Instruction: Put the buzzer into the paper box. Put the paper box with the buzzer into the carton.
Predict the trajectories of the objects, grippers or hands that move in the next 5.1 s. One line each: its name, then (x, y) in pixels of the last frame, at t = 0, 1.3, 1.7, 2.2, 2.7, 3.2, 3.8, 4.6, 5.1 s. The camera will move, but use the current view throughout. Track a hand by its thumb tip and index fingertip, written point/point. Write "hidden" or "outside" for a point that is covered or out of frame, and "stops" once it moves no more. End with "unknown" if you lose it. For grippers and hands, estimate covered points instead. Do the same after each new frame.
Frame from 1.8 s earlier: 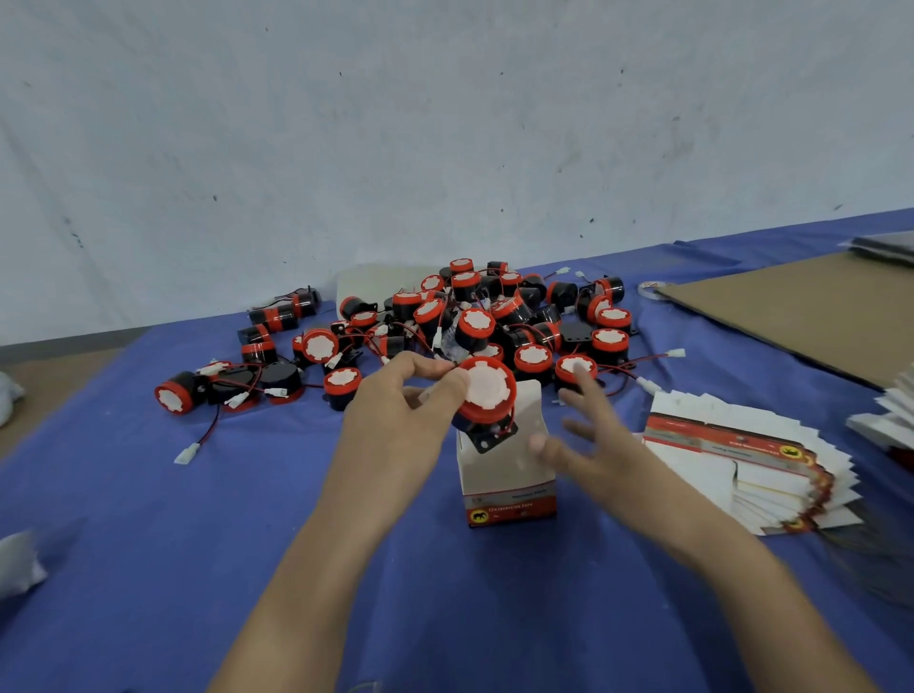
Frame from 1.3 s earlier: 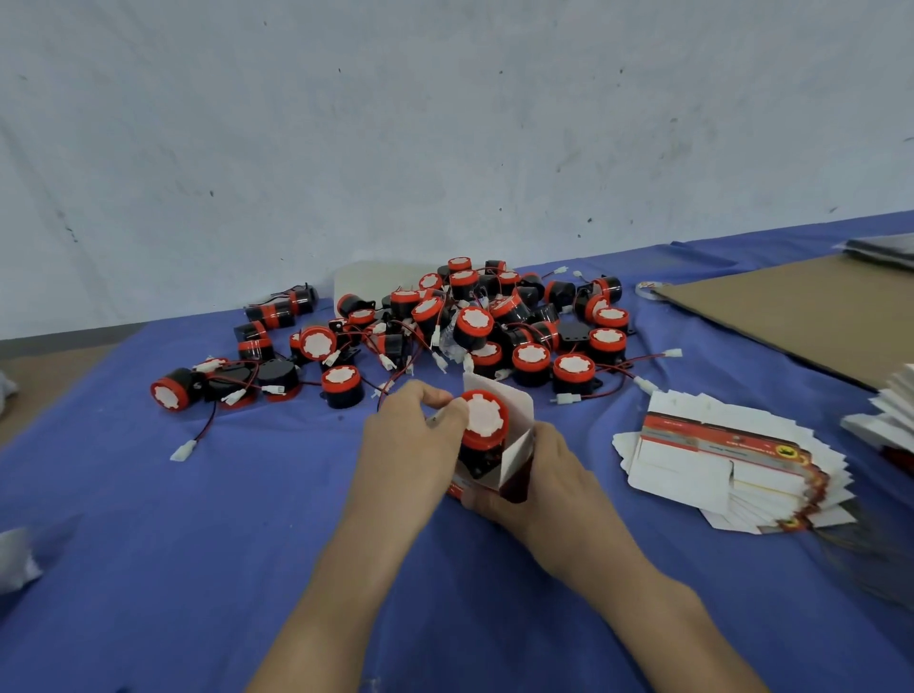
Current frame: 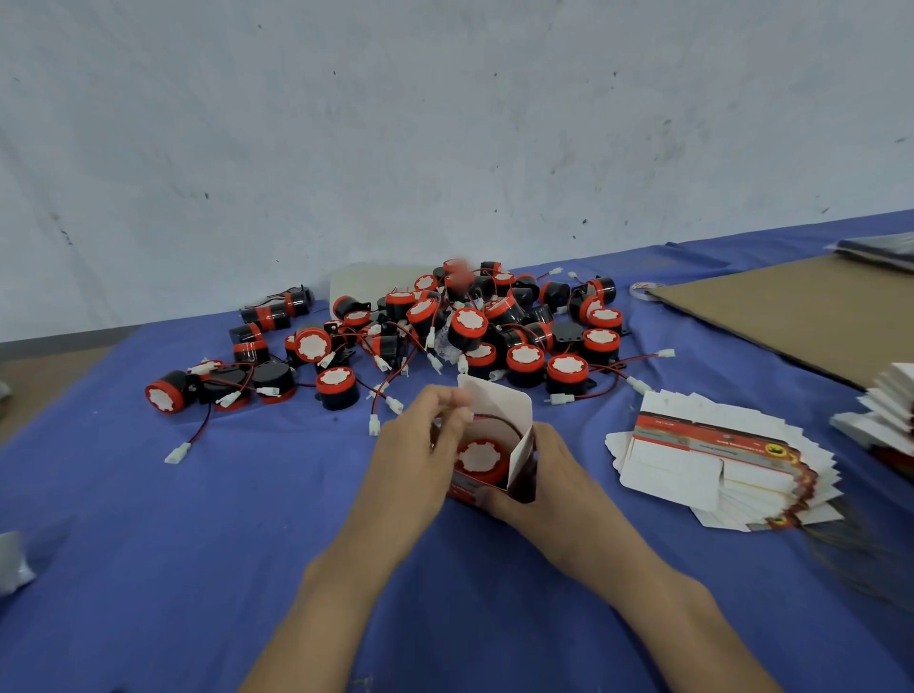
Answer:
red and white paper box: (493, 464) (481, 460) (472, 463) (470, 469) (469, 473) (472, 478) (473, 477) (484, 480) hidden
left hand: (463, 407)/(475, 401) (447, 452)/(469, 386) (400, 407)/(412, 390) (429, 444)/(454, 437) (467, 483)/(468, 445) (457, 453)/(467, 439) (455, 468)/(461, 463) (467, 478)/(470, 463) (881, 334)/(856, 319)
right hand: (466, 488)/(498, 436) (506, 476)/(508, 408) (499, 465)/(512, 407) (499, 472)/(491, 455) (504, 488)/(494, 464) (498, 459)/(483, 444) (501, 488)/(481, 459) (519, 464)/(500, 456) (820, 550)/(804, 491)

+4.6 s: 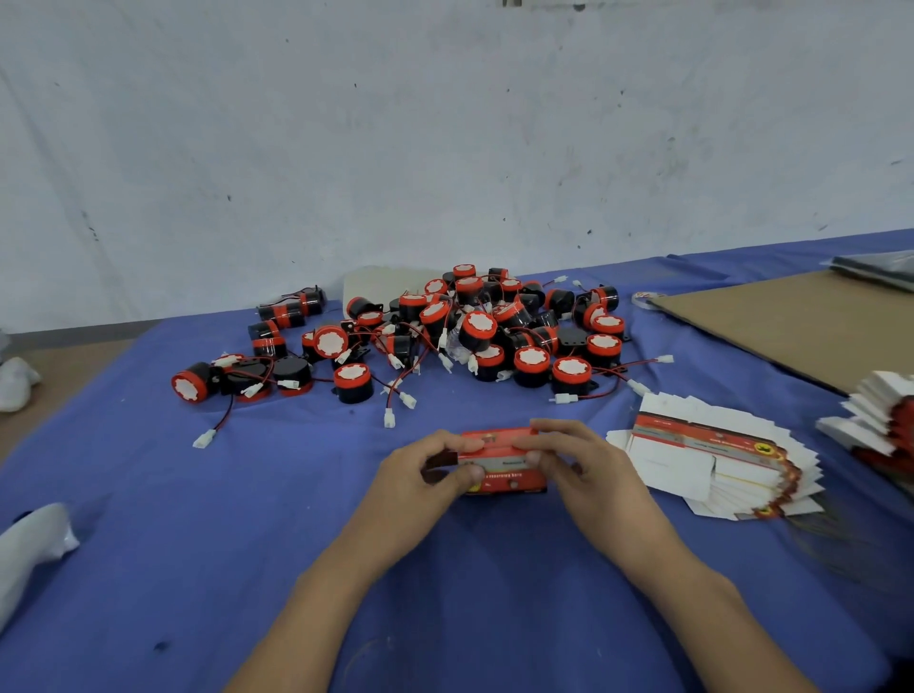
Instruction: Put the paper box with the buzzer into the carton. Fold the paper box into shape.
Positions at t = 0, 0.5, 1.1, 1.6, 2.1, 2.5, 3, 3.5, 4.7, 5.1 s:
red and white paper box: (501, 462) (913, 318) hidden hidden hidden hidden hidden hidden hidden hidden
red and white paper box: (700, 444) (700, 444) (700, 444) (703, 442) (659, 447) (594, 410) (551, 460) (555, 475) (530, 473) (547, 433)
left hand: (479, 466)/(483, 452) (839, 333)/(820, 321) (623, 439)/(603, 384) (498, 482)/(505, 464) (500, 485)/(506, 461) (526, 459)/(533, 455) (522, 462)/(536, 435) (582, 475)/(580, 433) (462, 419)/(511, 405) (542, 441)/(529, 414)
right hand: (528, 454)/(511, 446) (795, 523)/(783, 473) (745, 516)/(729, 464) (610, 459)/(642, 427) (641, 503)/(616, 431) (593, 495)/(556, 399) (580, 432)/(600, 371) (557, 432)/(568, 399) (514, 473)/(557, 372) (519, 476)/(583, 369)

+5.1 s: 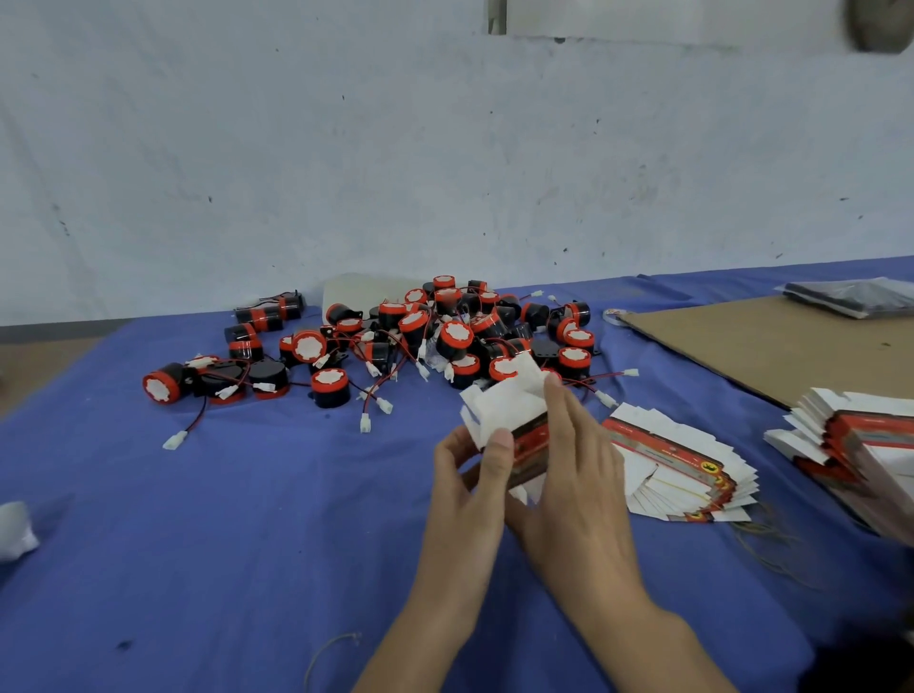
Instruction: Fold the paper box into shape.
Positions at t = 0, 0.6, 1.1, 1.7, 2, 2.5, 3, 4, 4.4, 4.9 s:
red and white paper box: (514, 436) (518, 464) (521, 481) (516, 484) (502, 497) (538, 482) (520, 490) (469, 470) (502, 488) (502, 488)
left hand: (507, 441)/(497, 418) (517, 458)/(516, 419) (523, 447)/(517, 424) (519, 440)/(515, 416) (491, 478)/(502, 441) (510, 434)/(558, 435) (539, 491)/(509, 438) (471, 510)/(505, 488) (471, 456)/(492, 431) (345, 395)/(311, 377)
right hand: (487, 476)/(547, 377) (545, 433)/(529, 385) (538, 436)/(509, 433) (530, 445)/(510, 427) (499, 473)/(476, 430) (558, 471)/(529, 433) (506, 478)/(512, 399) (539, 485)/(524, 423) (555, 467)/(550, 410) (557, 443)/(566, 390)

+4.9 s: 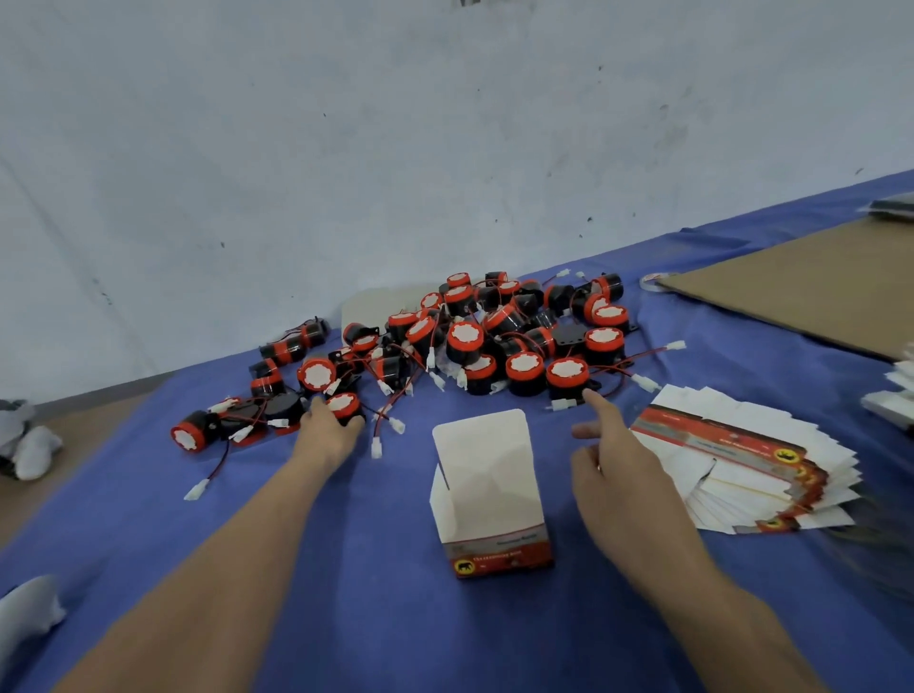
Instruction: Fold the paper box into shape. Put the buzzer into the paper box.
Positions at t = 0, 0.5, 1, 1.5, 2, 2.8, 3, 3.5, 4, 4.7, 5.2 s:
red and black buzzer: (343, 409) (278, 357) (448, 427) (437, 485) (576, 379) (523, 379) (491, 416) (508, 454) (457, 476) (487, 504) (485, 507)
left hand: (357, 420)/(323, 405) (310, 358)/(274, 353) (471, 463)/(444, 381) (419, 469)/(420, 359) (482, 447)/(501, 423) (393, 391)/(393, 364) (429, 395)/(426, 370) (521, 453)/(523, 394) (457, 442)/(464, 424) (477, 455)/(452, 472) (474, 464)/(468, 471)
right hand: (580, 449)/(584, 384) (599, 431)/(603, 360) (417, 453)/(426, 363) (462, 429)/(430, 423) (656, 328)/(541, 354) (576, 350)/(545, 342) (525, 382)/(531, 355) (552, 389)/(513, 388) (550, 443)/(558, 389) (504, 511)/(507, 457) (496, 501)/(492, 489)

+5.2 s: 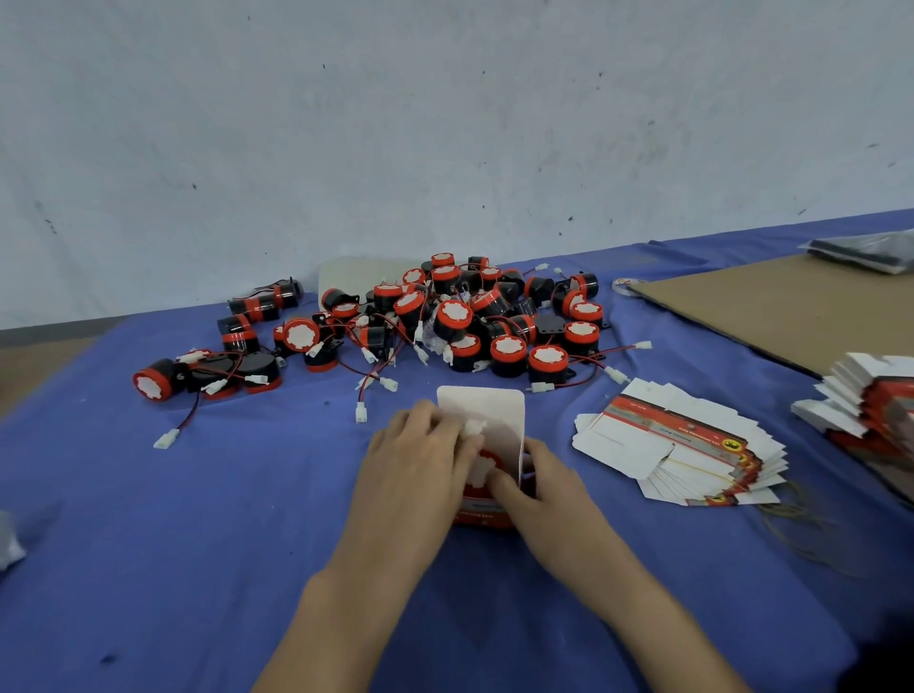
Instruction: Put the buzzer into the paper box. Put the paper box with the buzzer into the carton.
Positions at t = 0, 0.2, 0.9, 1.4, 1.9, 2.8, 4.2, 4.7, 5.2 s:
red and white paper box: (486, 479) (477, 482) (467, 481) (462, 479) (461, 481) (459, 482) (471, 481) (456, 485) (444, 485)
left hand: (472, 431)/(463, 437) (454, 427)/(454, 398) (449, 430)/(447, 415) (420, 387)/(430, 387) (460, 456)/(449, 451) (445, 444)/(450, 445) (442, 434)/(451, 433) (431, 425)/(452, 437) (445, 452)/(440, 428)
right hand: (487, 466)/(483, 455) (493, 470)/(489, 461) (492, 466)/(483, 451) (492, 454)/(487, 459) (480, 461)/(483, 459) (486, 464)/(496, 465) (492, 463)/(502, 463) (494, 461)/(506, 442) (515, 433)/(494, 455)

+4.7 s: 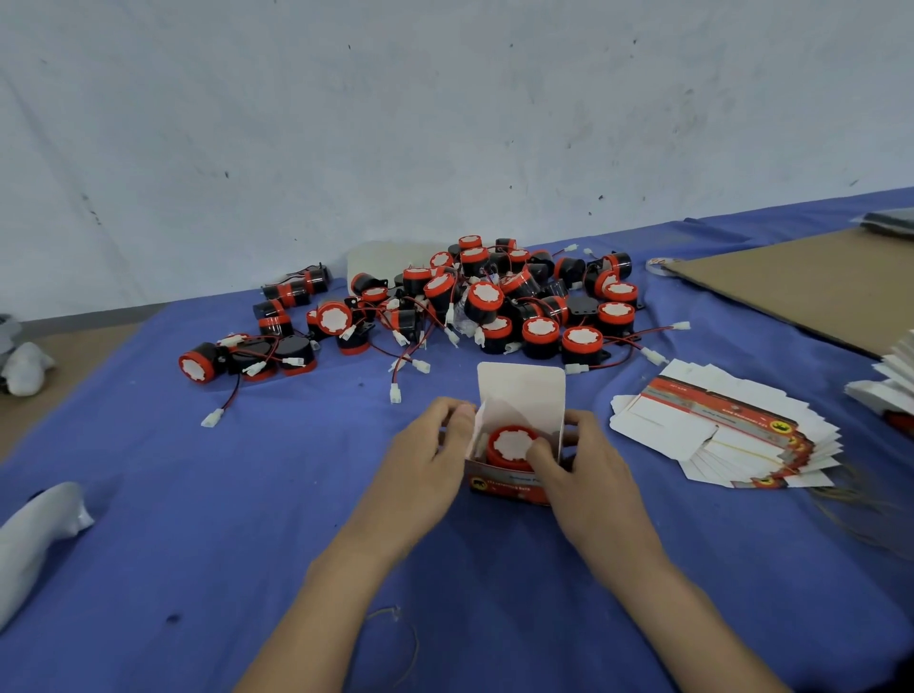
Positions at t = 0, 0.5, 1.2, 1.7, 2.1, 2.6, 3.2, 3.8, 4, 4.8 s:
red and white paper box: (514, 456) (510, 455) (521, 464) (517, 468) (515, 467) (513, 469) (508, 470) (507, 469) (511, 468) (553, 414)
left hand: (469, 404)/(490, 416) (482, 431)/(477, 407) (475, 437)/(504, 447) (501, 467)/(508, 434) (494, 465)/(511, 445) (486, 480)/(507, 445) (486, 477)/(484, 469) (487, 485)/(478, 473) (485, 490)/(482, 483) (501, 374)/(531, 385)
right hand: (532, 440)/(544, 421) (556, 412)/(533, 434) (568, 432)/(547, 421) (531, 467)/(512, 437) (539, 460)/(511, 441) (546, 489)/(515, 440) (526, 490)/(498, 465) (525, 481)/(509, 479) (521, 492)/(501, 479) (578, 370)/(555, 386)

